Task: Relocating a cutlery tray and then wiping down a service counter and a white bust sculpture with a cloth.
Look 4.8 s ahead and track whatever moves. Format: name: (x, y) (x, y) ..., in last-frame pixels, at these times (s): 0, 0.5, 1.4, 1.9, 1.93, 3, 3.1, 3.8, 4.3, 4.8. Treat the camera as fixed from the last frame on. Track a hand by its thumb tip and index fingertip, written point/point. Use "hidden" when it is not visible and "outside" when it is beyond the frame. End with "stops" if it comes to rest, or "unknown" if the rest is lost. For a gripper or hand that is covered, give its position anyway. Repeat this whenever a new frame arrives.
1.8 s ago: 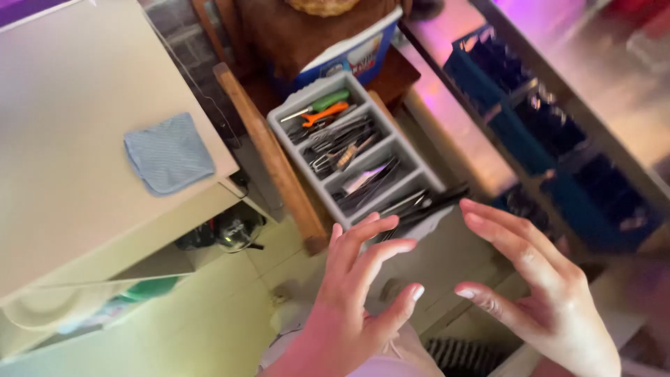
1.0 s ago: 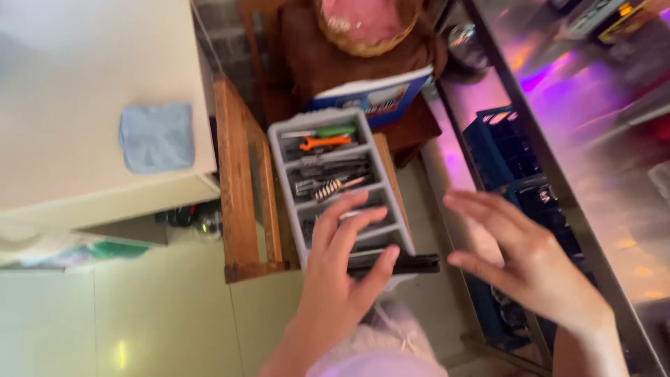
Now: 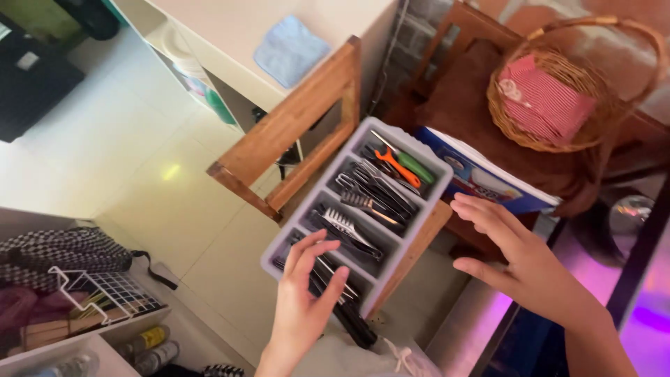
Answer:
gray cutlery tray with tongs and utensils: (358, 215) (358, 215) (358, 215) (289, 220) (288, 221) (290, 224) (294, 228) (226, 277) (163, 376) outside
left hand: (343, 273)/(333, 246) (283, 323)/(286, 263) (220, 279)/(215, 273) (216, 294)/(195, 304) (215, 295)/(192, 308) (182, 328)/(183, 328) (181, 332)/(180, 334) outside outside outside
right hand: (457, 264)/(454, 205) (387, 244)/(365, 195) (332, 201)/(313, 158) (337, 180)/(331, 142) (336, 179)/(331, 141) (344, 143)/(348, 136) (353, 150)/(356, 145) (264, 177)/(269, 173) (185, 256)/(188, 252) (210, 280)/(215, 277)

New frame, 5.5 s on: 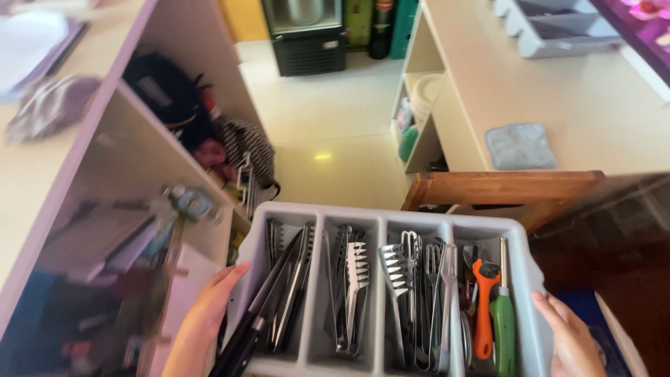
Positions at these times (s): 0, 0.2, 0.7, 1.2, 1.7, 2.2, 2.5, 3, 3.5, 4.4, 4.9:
gray cutlery tray with tongs and utensils: (382, 295) (382, 275) (388, 242) (390, 216) (376, 203) (380, 206) (384, 207) (393, 204) (412, 187) (420, 150) (463, 140)
left hand: (242, 266)/(243, 268) (255, 227)/(251, 232) (283, 172)/(288, 178) (301, 132)/(308, 144) (305, 117)/(314, 126) (324, 111)/(327, 116) (328, 107)/(328, 112) (333, 90)/(333, 104) (349, 76)/(347, 91) (395, 47)/(397, 72) (433, 43)/(435, 67)
right hand: (539, 299)/(538, 294) (550, 311)/(551, 313) (539, 316)/(532, 312) (553, 327)/(550, 318) (505, 329)/(547, 329) (497, 328)/(540, 337) (501, 323)/(546, 335) (520, 334)/(556, 344) (547, 307)/(577, 315) (514, 253)/(539, 271) (565, 240)/(594, 256)

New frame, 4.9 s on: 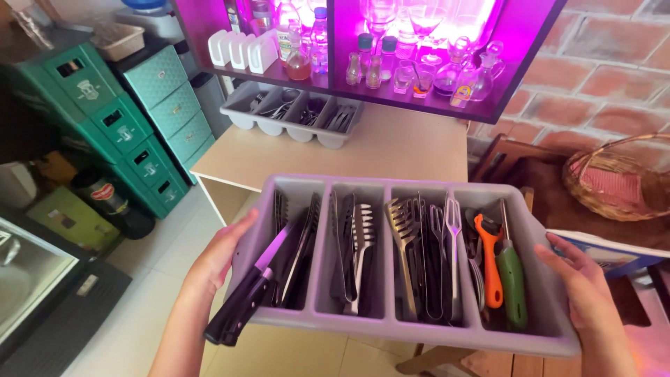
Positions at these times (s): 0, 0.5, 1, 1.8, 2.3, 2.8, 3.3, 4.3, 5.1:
gray cutlery tray with tongs and utensils: (393, 260) (359, 198) (341, 184) (372, 168) (372, 174) (317, 172) (276, 170) (279, 154) (280, 151)
left hand: (251, 213)/(262, 220) (245, 165)/(261, 193) (263, 170)/(267, 185) (294, 172)/(288, 181) (288, 175)/(285, 187) (247, 171)/(244, 182) (219, 167)/(214, 177) (230, 157)/(224, 165) (230, 157)/(232, 162)
right hand: (544, 252)/(547, 237) (499, 217)/(507, 209) (468, 230)/(480, 228) (482, 204)/(492, 201) (472, 207)/(483, 205) (414, 204)/(424, 203) (369, 211)/(381, 205) (368, 195)/(379, 193) (369, 191)/(381, 189)

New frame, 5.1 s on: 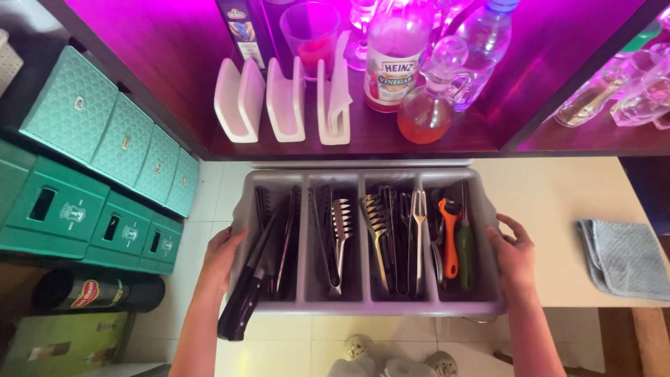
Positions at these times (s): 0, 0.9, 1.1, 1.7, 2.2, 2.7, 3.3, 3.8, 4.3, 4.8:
gray cutlery tray with tongs and utensils: (364, 241) (366, 233) (320, 224) stops
light blue cloth: (625, 258) (625, 258) (625, 258) (625, 258) (625, 258) (625, 258) (604, 234) (576, 240) (489, 320) outside
left hand: (243, 231)/(243, 227) (253, 232)/(219, 223) (292, 239)/(276, 212) (411, 300)/(410, 266) (514, 329)/(506, 306) (526, 271)/(509, 257) (539, 248)/(533, 241) (519, 261)/(502, 243) (422, 305)/(384, 276) outside/(313, 363)
right hand: (490, 231)/(499, 216) (489, 219)/(501, 206) (485, 227)/(506, 208) (497, 299)/(514, 266) (594, 327)/(611, 300) (596, 272)/(606, 253) (574, 249)/(596, 234) (547, 260)/(537, 232) (483, 289)/(464, 270) (376, 356)/(365, 328)

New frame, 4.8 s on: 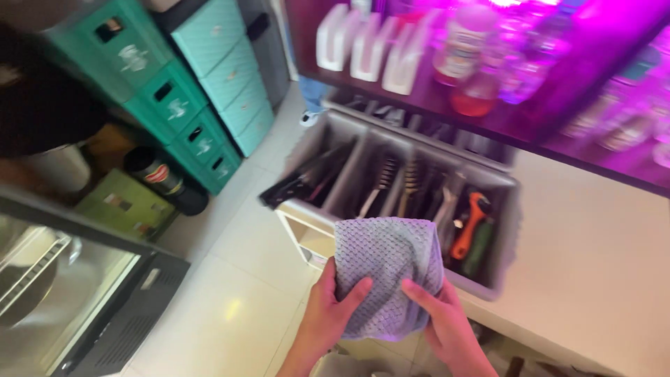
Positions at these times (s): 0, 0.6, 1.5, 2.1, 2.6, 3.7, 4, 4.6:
light blue cloth: (387, 275) (255, 314) (318, 350) outside outside outside outside outside
left hand: (369, 280)/(360, 258) (277, 323)/(254, 272) (307, 340)/(273, 306) outside outside outside outside outside
right hand: (409, 283)/(406, 264) (331, 287)/(331, 261) (344, 267)/(326, 252) (303, 351)/(276, 322) (381, 376)/(358, 344) outside outside outside

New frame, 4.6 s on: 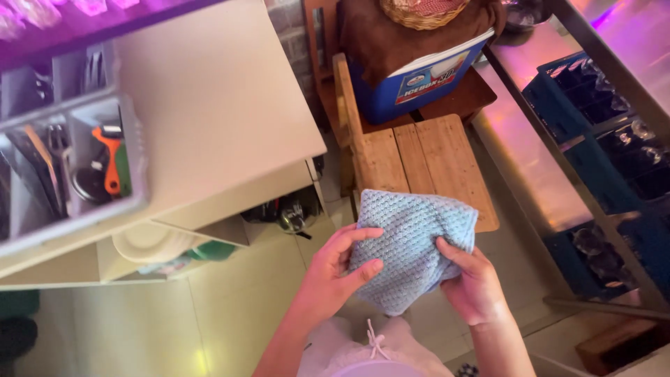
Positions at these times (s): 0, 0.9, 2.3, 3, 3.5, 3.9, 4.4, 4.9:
light blue cloth: (412, 248) (424, 273) (453, 184) (465, 115) (493, 112) (521, 101) (544, 82) (568, 77)
light wooden chair: (408, 168) (432, 197) (485, 209) (498, 156) (528, 138) (565, 129) (599, 106) (606, 92)
left hand: (379, 265)/(380, 236) (423, 205)/(391, 167) (504, 144)/(523, 100) (513, 71)/(516, 57) (521, 90)/(532, 50) (528, 76)/(562, 49) (549, 59)/(584, 36) (608, 23)/outside
right hand: (444, 241)/(431, 225) (425, 243)/(408, 235) (471, 162)/(462, 163) (483, 102)/(482, 98) (514, 98)/(499, 98) (548, 86)/(532, 84) (571, 64)/(551, 67) (592, 59)/(580, 64)

